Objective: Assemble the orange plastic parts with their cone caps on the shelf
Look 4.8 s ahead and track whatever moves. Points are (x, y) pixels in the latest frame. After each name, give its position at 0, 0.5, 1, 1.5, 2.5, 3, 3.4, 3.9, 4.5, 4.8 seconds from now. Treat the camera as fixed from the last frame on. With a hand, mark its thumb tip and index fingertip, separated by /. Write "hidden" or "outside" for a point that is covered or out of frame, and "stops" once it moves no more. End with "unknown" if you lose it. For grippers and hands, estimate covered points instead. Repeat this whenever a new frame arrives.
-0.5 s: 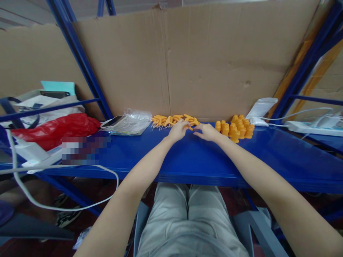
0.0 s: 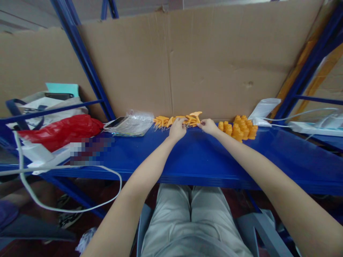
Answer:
left hand: (183, 125)/(188, 120) (182, 132)/(186, 130) (183, 132)/(187, 131) (185, 132)/(187, 131) (126, 127)/(115, 123) (124, 127)/(114, 122) (158, 118)/(153, 107) (184, 131)/(187, 127) stops
right hand: (197, 124)/(199, 128) (190, 121)/(190, 122) (194, 120)/(195, 119) (195, 126)/(195, 126) (197, 128)/(192, 126) (197, 129)/(192, 127) (197, 129)/(193, 127) (197, 128)/(194, 126) (203, 127)/(202, 125) (198, 127)/(197, 124)

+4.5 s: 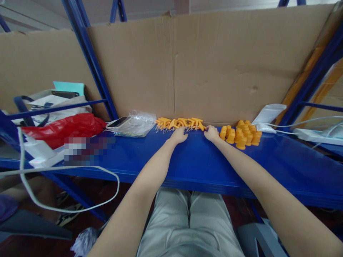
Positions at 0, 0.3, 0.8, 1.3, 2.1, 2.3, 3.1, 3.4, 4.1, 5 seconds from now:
left hand: (186, 134)/(187, 129) (186, 134)/(187, 130) (186, 133)/(188, 130) (186, 133)/(188, 129) (184, 130)/(184, 116) (185, 130)/(186, 119) (179, 131)/(182, 129) (182, 130)/(184, 127) stops
right hand: (206, 131)/(204, 128) (200, 131)/(199, 127) (196, 133)/(193, 131) (202, 125)/(199, 126) (195, 127)/(193, 130) (193, 129)/(191, 131) (191, 131)/(189, 134) (195, 131)/(194, 131) (196, 131)/(195, 131) (221, 129)/(222, 128)

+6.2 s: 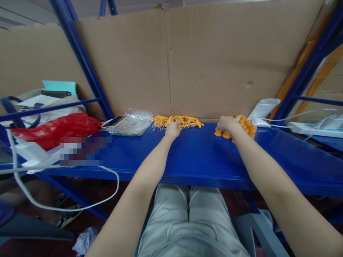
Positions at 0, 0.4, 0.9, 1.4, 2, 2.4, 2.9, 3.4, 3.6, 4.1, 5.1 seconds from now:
orange cone cap: (218, 132) (211, 131) (200, 130) (203, 127) (201, 126) stops
right hand: (216, 129)/(219, 125) (208, 128)/(211, 126) (197, 134)/(200, 134) (203, 128)/(202, 126) (204, 128)/(199, 119) (204, 127)/(199, 120) (200, 128)/(194, 119) (197, 126)/(199, 122) (196, 122)/(199, 123) (198, 128)/(198, 122) (198, 125)/(201, 127)

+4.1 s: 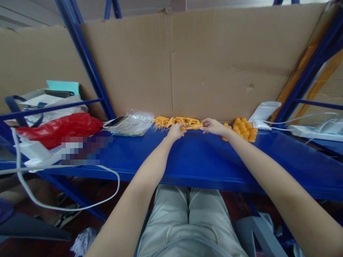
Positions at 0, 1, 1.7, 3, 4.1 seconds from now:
right hand: (199, 129)/(199, 124) (199, 127)/(202, 129) (201, 127)/(202, 127) (202, 123)/(201, 129) (204, 123)/(205, 133)

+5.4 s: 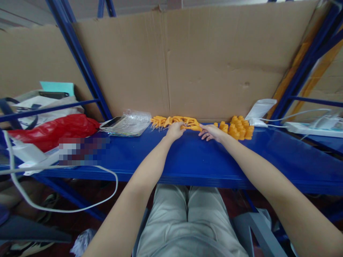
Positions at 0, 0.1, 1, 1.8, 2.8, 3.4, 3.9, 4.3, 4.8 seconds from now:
orange cone cap: (198, 128) (198, 129) (196, 137) hidden (209, 136) stops
orange cone cap: (216, 125) (216, 125) (216, 125) (216, 125) (215, 127) (213, 116) (197, 129) (198, 130) (197, 132)
orange branched plastic part: (187, 128) (187, 128) (189, 131) (202, 128) (202, 129) (202, 129) hidden hidden hidden
left hand: (184, 129)/(186, 127) (184, 129)/(186, 127) (184, 132)/(189, 128) (186, 135)/(189, 134) (181, 133)/(181, 127) (180, 131)/(182, 126) (179, 130)/(184, 126) (180, 128)/(185, 125) (188, 125)/(190, 126)
right hand: (198, 125)/(200, 131) (198, 125)/(200, 130) (192, 139)/(199, 141) (200, 129)/(205, 131) (212, 130)/(214, 127) (208, 118)/(211, 112) (198, 131)/(195, 128) (198, 132)/(197, 131) (197, 133)/(196, 131)

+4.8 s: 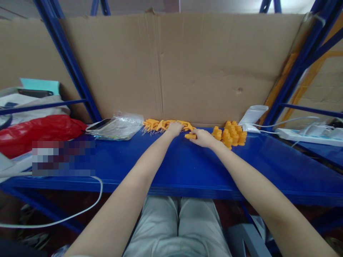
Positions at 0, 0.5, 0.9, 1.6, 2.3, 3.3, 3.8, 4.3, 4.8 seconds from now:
orange branched plastic part: hidden hidden (182, 127) (180, 136) (178, 135) (177, 133) (178, 134) stops
left hand: (181, 129)/(184, 130) (183, 118)/(184, 119) (180, 129)/(180, 131) (183, 135)/(180, 136) (182, 136)/(181, 135) (170, 133)/(171, 134) (177, 134)/(175, 124) (176, 136)/(179, 126) (177, 136)/(179, 130)
right hand: (190, 138)/(189, 135) (190, 137)/(189, 135) (190, 136)/(190, 135) (190, 135)/(188, 131) (189, 135)/(183, 131) (193, 134)/(188, 129) (192, 135)/(187, 130) (192, 134)/(188, 129) (192, 134)/(189, 127)

